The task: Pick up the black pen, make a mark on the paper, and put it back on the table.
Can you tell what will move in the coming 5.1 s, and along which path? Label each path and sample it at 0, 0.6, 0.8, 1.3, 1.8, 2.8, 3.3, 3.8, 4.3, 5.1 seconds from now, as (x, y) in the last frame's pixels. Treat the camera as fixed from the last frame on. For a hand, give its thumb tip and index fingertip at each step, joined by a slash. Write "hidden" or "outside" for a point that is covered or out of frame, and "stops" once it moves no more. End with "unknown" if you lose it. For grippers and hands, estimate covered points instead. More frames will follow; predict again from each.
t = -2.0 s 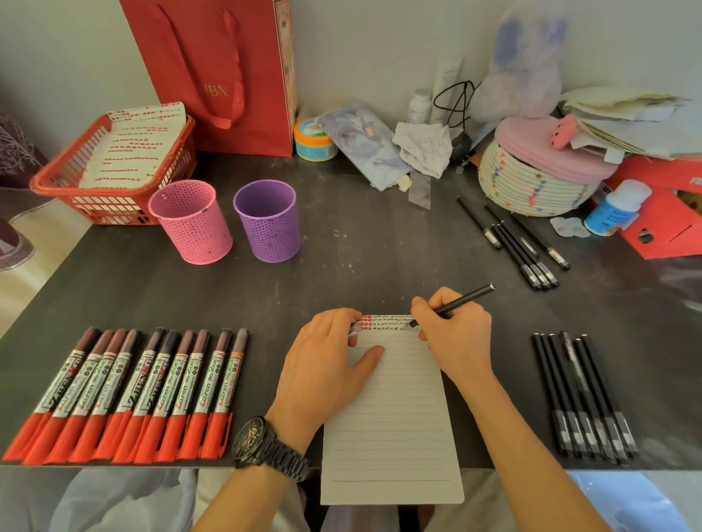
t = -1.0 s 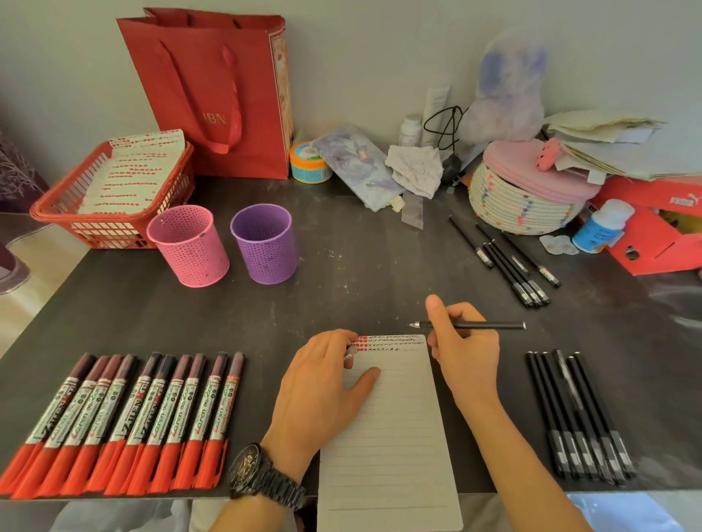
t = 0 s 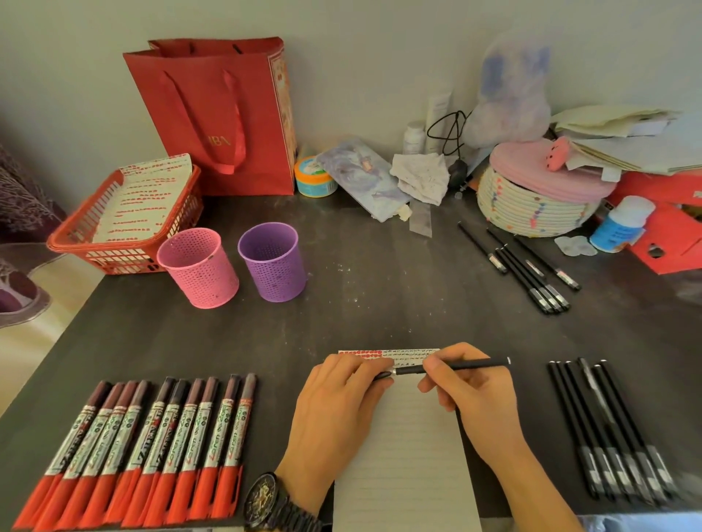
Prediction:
black pen: (450, 365) (440, 372) (431, 376) (447, 358) outside (664, 431) (667, 439) hidden hidden (649, 431)
black pen: (482, 247) (482, 247) (482, 247) (482, 247) (482, 247) (482, 247) (482, 247) (482, 247) (473, 253) (452, 363)
left hand: (385, 379)/(386, 361) (385, 378)/(384, 363) (388, 385)/(388, 370) (386, 384)/(377, 341) (375, 384)/(375, 357) (373, 382)/(373, 359) (373, 384)/(375, 361) (374, 386)/(378, 369) (373, 380)/(379, 363) (386, 394)/(384, 359)
right hand: (430, 363)/(422, 362) (430, 368)/(418, 363) (414, 373)/(405, 366) (418, 356)/(413, 356) (659, 419)/(678, 399) (645, 418)/(649, 415) (643, 408)/(647, 407) (509, 296)/(510, 274) (474, 264)/(498, 257) (429, 366)/(426, 364)

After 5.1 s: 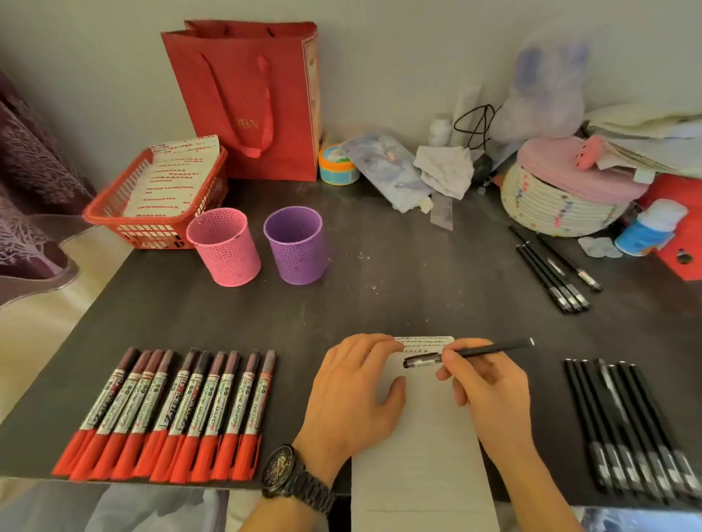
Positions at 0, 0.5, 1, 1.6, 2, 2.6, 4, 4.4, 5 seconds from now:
black pen: (469, 352) (450, 362) (447, 371) (485, 352) (484, 318) (479, 325) (481, 325) (494, 324) (484, 357)
left hand: (402, 378)/(401, 345) (410, 371)/(402, 363) (419, 373)/(382, 393) (424, 377)/(383, 385) (415, 379)/(393, 344) (411, 378)/(391, 344) (411, 375)/(392, 343) (406, 362)/(394, 341) (398, 360)/(398, 339)
right hand: (446, 354)/(444, 352) (434, 360)/(427, 355) (429, 369)/(420, 362) (482, 337)/(467, 351) (461, 303)/(449, 310) (443, 318)/(452, 338) (445, 320)/(453, 339) (452, 309)/(461, 335) (478, 337)/(456, 355)

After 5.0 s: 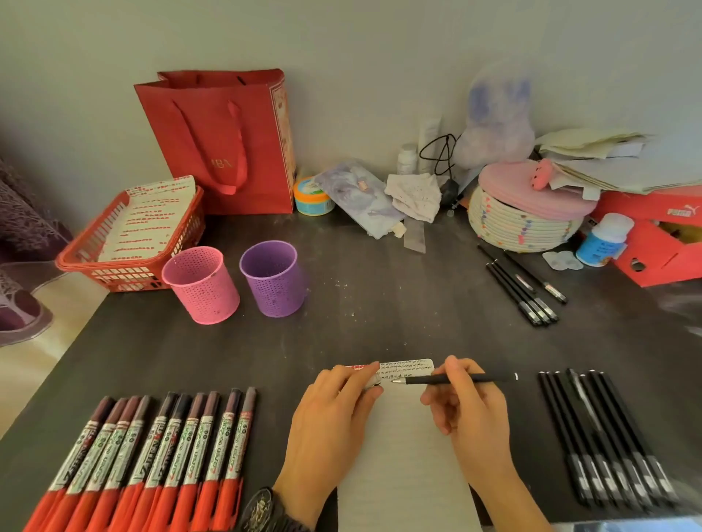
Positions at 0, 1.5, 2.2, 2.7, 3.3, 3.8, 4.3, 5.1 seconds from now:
black pen: (455, 378) (439, 382) (431, 381) (665, 377) (677, 438) (660, 442) (654, 441) (648, 437)
left hand: (377, 388)/(377, 366) (376, 392)/(381, 373) (382, 396)/(392, 377) (374, 395)/(373, 369) (374, 396)/(370, 366) (374, 394)/(369, 366) (374, 396)/(371, 367) (373, 389)/(373, 359)
right hand: (451, 358)/(432, 378) (434, 364)/(417, 375) (389, 385)/(386, 378) (614, 379)/(604, 375) (655, 445)/(663, 425) (654, 443)/(647, 427) (642, 430)/(646, 419) (513, 299)/(527, 297)

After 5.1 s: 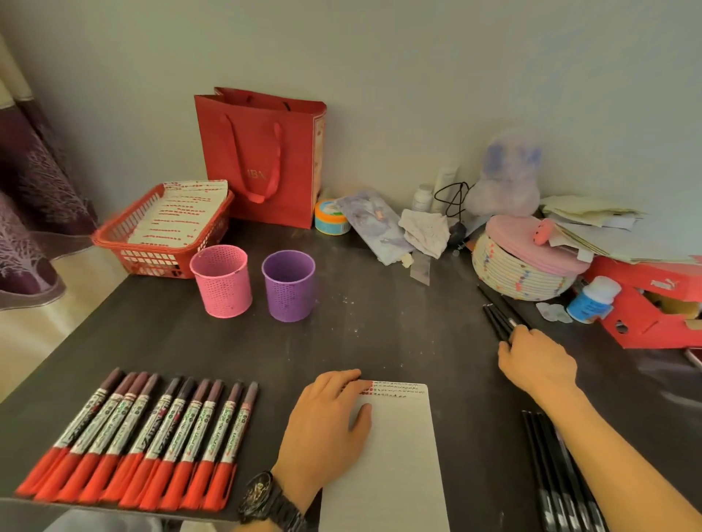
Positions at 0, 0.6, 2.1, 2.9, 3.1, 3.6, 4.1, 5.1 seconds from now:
black pen: (497, 328) (426, 394) (458, 370) (451, 373) (452, 373) (453, 373) (455, 372) (449, 396)
left hand: (369, 401)/(371, 373) (398, 434)/(388, 392) (386, 418)/(373, 384) (383, 418)/(371, 384) (383, 418)/(370, 386) (381, 417)/(370, 384) (382, 417)/(370, 384) (372, 395)/(372, 372)
right hand: (505, 340)/(518, 340) (405, 394)/(404, 391) (426, 353)/(426, 369) (422, 366)/(429, 387) (423, 367)/(430, 387) (424, 366)/(430, 386) (427, 366)/(433, 385) (435, 388)/(423, 390)

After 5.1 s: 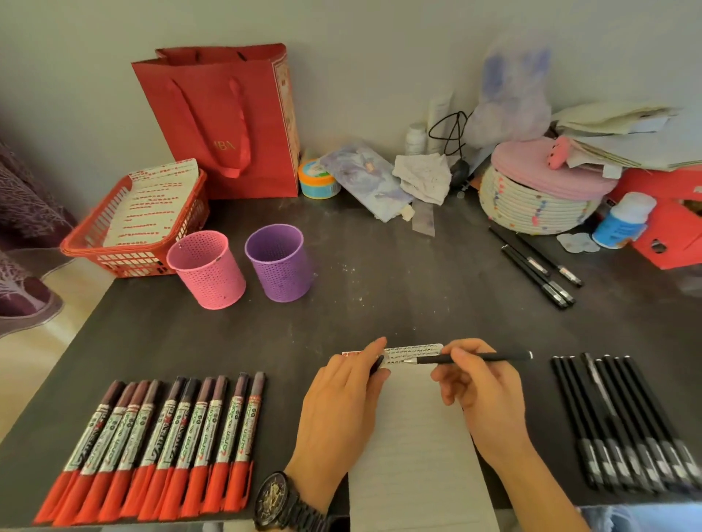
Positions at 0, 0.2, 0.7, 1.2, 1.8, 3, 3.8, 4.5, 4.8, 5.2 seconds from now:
black pen: (660, 421) (660, 421) (660, 421) (660, 421) (660, 421) outside (698, 433) (677, 430) stops
black pen: (469, 358) (472, 362) (469, 365) (436, 373) (437, 382) outside outside (678, 430) stops
black pen: (533, 276) (533, 276) (533, 276) (533, 276) (533, 276) (533, 276) (533, 276) (533, 276) (521, 267) (463, 299)
left hand: (384, 369)/(382, 344) (385, 371)/(381, 355) (382, 372)/(385, 357) (389, 379)/(389, 361) (391, 384)/(393, 362) (378, 381)/(369, 345) (377, 381)/(369, 346) (379, 378)/(375, 350) (376, 376)/(374, 347) (393, 384)/(380, 347)
right hand: (453, 350)/(439, 355) (453, 356)/(440, 355) (450, 361)/(438, 357) (423, 370)/(414, 361) (405, 370)/(401, 365) (678, 416)/(682, 401) (666, 415)/(669, 408) (547, 291)/(554, 280) (534, 281)/(547, 278) (449, 315)/(450, 314)

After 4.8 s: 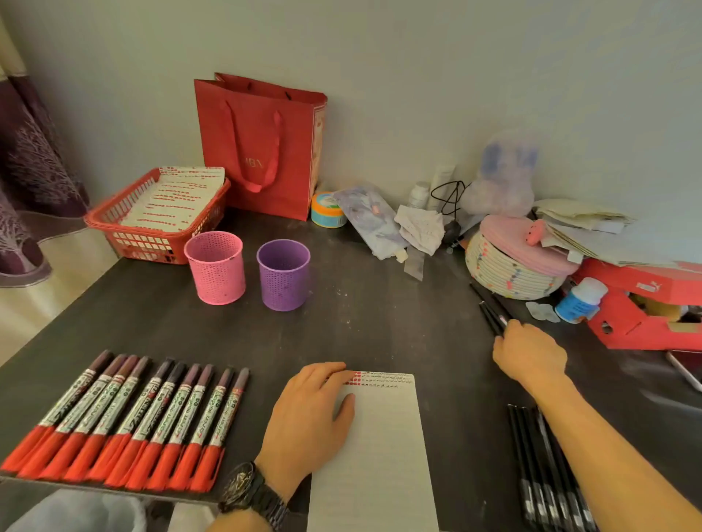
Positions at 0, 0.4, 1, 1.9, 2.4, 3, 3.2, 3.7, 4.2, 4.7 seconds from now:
black pen: (493, 321) (440, 336) (403, 398) (452, 366) (450, 367) (447, 367) (447, 366) (449, 366) (467, 366) (435, 391)
left hand: (353, 391)/(354, 365) (368, 398)/(361, 365) (375, 408)/(339, 431) (373, 408)/(361, 375) (373, 409)/(356, 390) (373, 410)/(356, 391) (373, 410)/(354, 394) (374, 409)/(359, 386) (374, 409)/(359, 385) (361, 386)/(362, 385)
right hand: (502, 336)/(513, 335) (426, 348)/(427, 347) (378, 396)/(375, 399) (418, 349)/(421, 366) (421, 355)/(426, 376) (418, 357)/(423, 376) (420, 357)/(423, 376) (422, 357)/(425, 376) (441, 341)/(440, 367) (426, 377)/(413, 384)

